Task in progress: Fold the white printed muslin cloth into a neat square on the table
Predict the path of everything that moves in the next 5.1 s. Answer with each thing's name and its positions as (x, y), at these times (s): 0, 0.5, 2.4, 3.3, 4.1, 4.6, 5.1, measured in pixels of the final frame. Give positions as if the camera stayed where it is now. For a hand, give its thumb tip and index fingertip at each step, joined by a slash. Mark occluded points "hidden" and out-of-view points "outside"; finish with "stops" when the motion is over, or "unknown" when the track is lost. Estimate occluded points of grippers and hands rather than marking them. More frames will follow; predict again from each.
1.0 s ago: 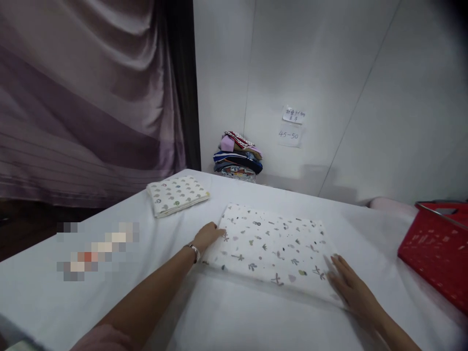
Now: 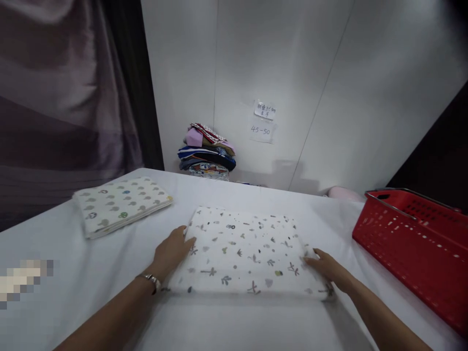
white leaf-print muslin cloth: (247, 250) (248, 249) (252, 278) (238, 253) (250, 251) (249, 253) (241, 256)
left hand: (193, 237)/(186, 228) (226, 305)/(237, 270) (199, 218)/(196, 216) (206, 218)/(197, 211) (193, 242)/(187, 242) (185, 252)/(183, 248) (186, 255)/(184, 254)

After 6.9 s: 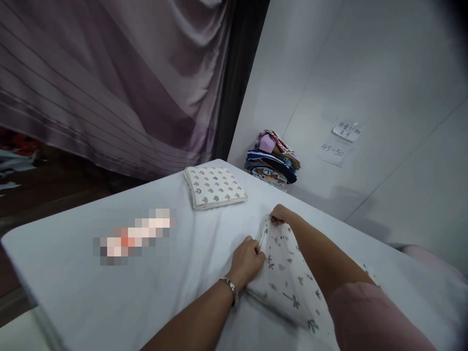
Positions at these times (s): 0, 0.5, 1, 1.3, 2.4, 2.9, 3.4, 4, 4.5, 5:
white leaf-print muslin cloth: (309, 281) (306, 279) (306, 279) (310, 280) (315, 277) (315, 277) (320, 283) (318, 281) (312, 278) (315, 276)
left hand: (258, 254)/(259, 256) (258, 253)/(260, 256) (255, 254)/(257, 251) (256, 254)/(257, 249) (257, 247)/(258, 245) (256, 245)/(256, 239) (259, 244)/(255, 238) (260, 244)/(255, 239) (257, 244)/(254, 240) (260, 247)/(258, 243)

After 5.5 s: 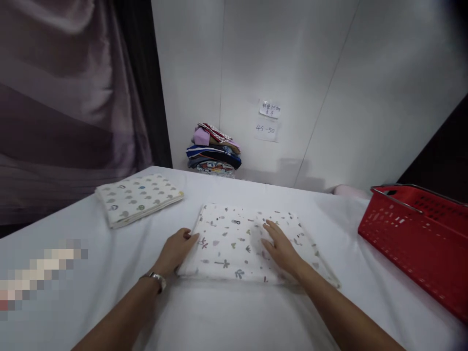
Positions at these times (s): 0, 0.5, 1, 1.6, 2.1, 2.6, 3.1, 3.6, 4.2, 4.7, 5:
white leaf-print muslin cloth: (250, 243) (251, 243) (260, 241) (283, 244) (287, 244) (289, 242) (291, 238) (292, 241) (289, 245) stops
right hand: (265, 240)/(263, 226) (254, 233)/(256, 222) (254, 232)/(254, 223) (304, 229)/(287, 235) (300, 231)/(296, 224) (310, 247)/(312, 232) (323, 258)/(321, 243) (285, 229)/(284, 214) (284, 221)/(287, 211) (286, 219)/(293, 211) (289, 219)/(292, 211)

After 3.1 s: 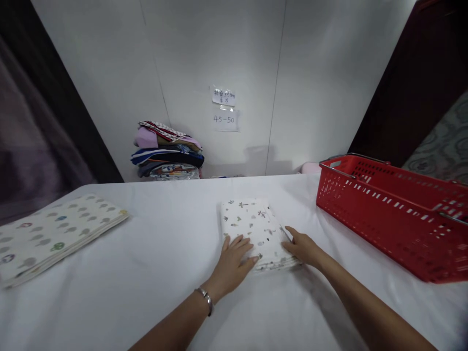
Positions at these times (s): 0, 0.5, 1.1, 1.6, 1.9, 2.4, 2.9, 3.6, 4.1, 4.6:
white leaf-print muslin cloth: (254, 233) (254, 236) (254, 239) (256, 241) (255, 240) (254, 232) (256, 233) (243, 234) stops
left hand: (257, 261)/(256, 249) (259, 271)/(259, 254) (253, 235)/(252, 225) (243, 216)/(238, 206) (244, 214)/(239, 204) (256, 257)/(253, 240) (250, 279)/(254, 258) (237, 270)/(242, 261) (249, 273)/(253, 266) (250, 269)/(253, 269)
right hand: (285, 244)/(284, 228) (246, 226)/(245, 209) (249, 215)/(253, 204) (251, 213)/(259, 202) (253, 213)/(258, 203) (263, 246)/(263, 228) (293, 241)/(292, 233) (269, 261)/(259, 258) (263, 266)/(253, 264) (263, 274)/(251, 266)

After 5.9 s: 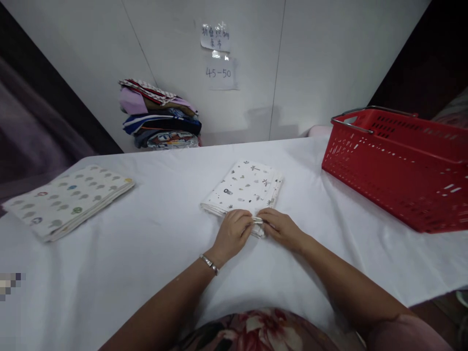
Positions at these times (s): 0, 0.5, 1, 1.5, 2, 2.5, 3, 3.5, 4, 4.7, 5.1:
left hand: (251, 225)/(254, 225) (252, 225)/(256, 227) (253, 227)/(257, 228) (253, 230)/(257, 228) (260, 236)/(265, 224) (257, 235)/(265, 225) (255, 236)/(264, 225) (254, 235)/(264, 224) (255, 235)/(265, 224) (260, 239)/(265, 228) (259, 240)/(263, 229)
right hand: (263, 225)/(253, 221) (265, 224)/(254, 220) (263, 231)/(254, 223) (266, 231)/(256, 227) (276, 222)/(262, 222) (254, 189)/(255, 176) (278, 173)/(274, 168) (279, 174)/(274, 167) (278, 173)/(275, 171) (248, 179)/(250, 169) (239, 190)/(240, 178)

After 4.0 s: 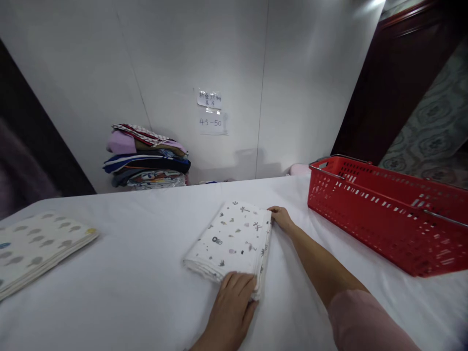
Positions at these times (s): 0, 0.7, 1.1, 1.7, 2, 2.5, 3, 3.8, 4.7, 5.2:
white leaf-print muslin cloth: (235, 242) (235, 246) (235, 247) (234, 247) (234, 244) (234, 245) (234, 245) (234, 243) (237, 246) (242, 249)
left hand: (250, 300)/(261, 283) (257, 306)/(261, 288) (256, 308)/(260, 290) (189, 264)/(195, 246) (192, 268)/(200, 254) (184, 268)/(196, 257) (186, 268)/(195, 255) (183, 264)/(191, 252) (217, 290)/(231, 269) (234, 296)/(236, 281)
right hand: (269, 213)/(266, 212) (240, 222)/(241, 210) (230, 236)/(231, 221) (225, 273)/(222, 254) (240, 290)/(230, 269) (245, 286)/(229, 272) (244, 287)/(229, 272) (240, 291)/(223, 273) (261, 299)/(234, 278) unknown

